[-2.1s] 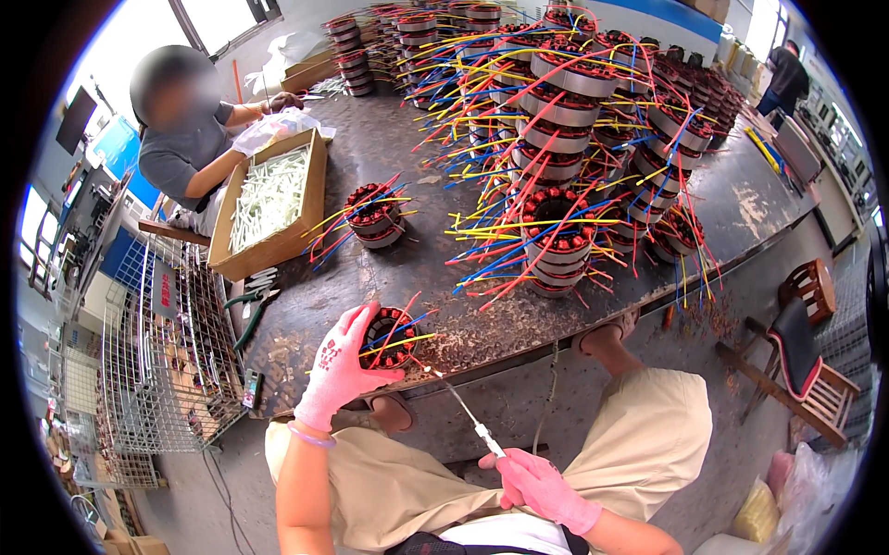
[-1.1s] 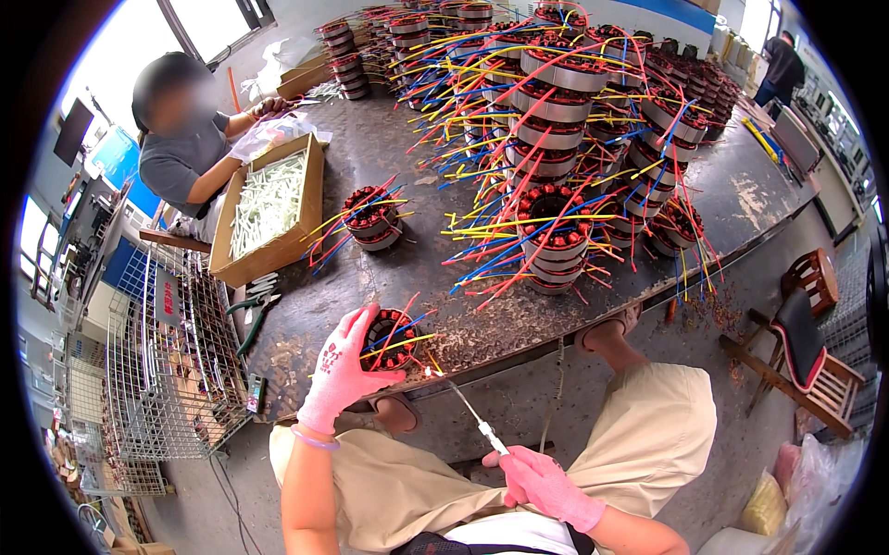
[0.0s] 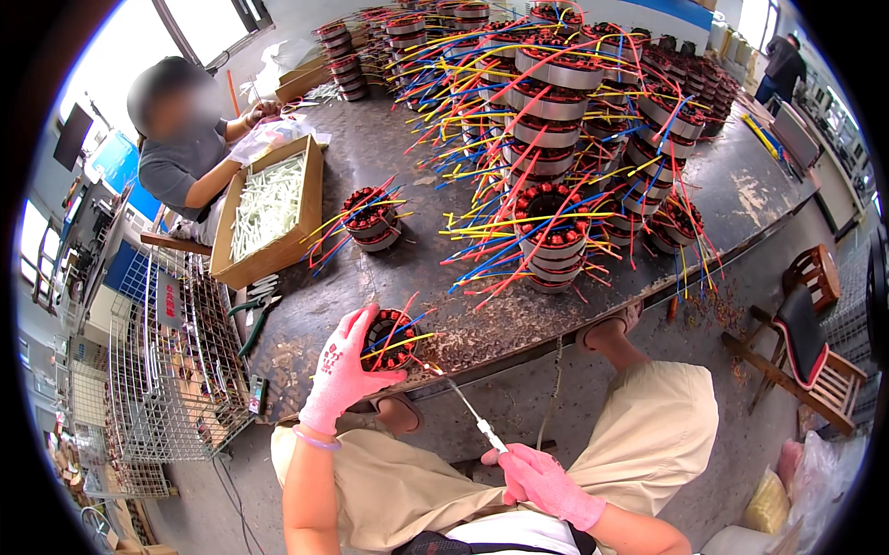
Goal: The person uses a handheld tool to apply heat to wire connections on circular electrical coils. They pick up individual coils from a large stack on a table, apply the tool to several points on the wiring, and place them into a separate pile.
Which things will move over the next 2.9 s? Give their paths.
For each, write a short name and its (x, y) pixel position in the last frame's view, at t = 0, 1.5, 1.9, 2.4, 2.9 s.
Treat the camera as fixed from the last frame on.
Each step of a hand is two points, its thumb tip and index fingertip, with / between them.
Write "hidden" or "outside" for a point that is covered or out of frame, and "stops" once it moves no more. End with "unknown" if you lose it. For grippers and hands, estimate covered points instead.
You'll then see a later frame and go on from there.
left hand: (399, 376)/(373, 306) (394, 382)/(381, 310) (397, 388)/(389, 317) stops

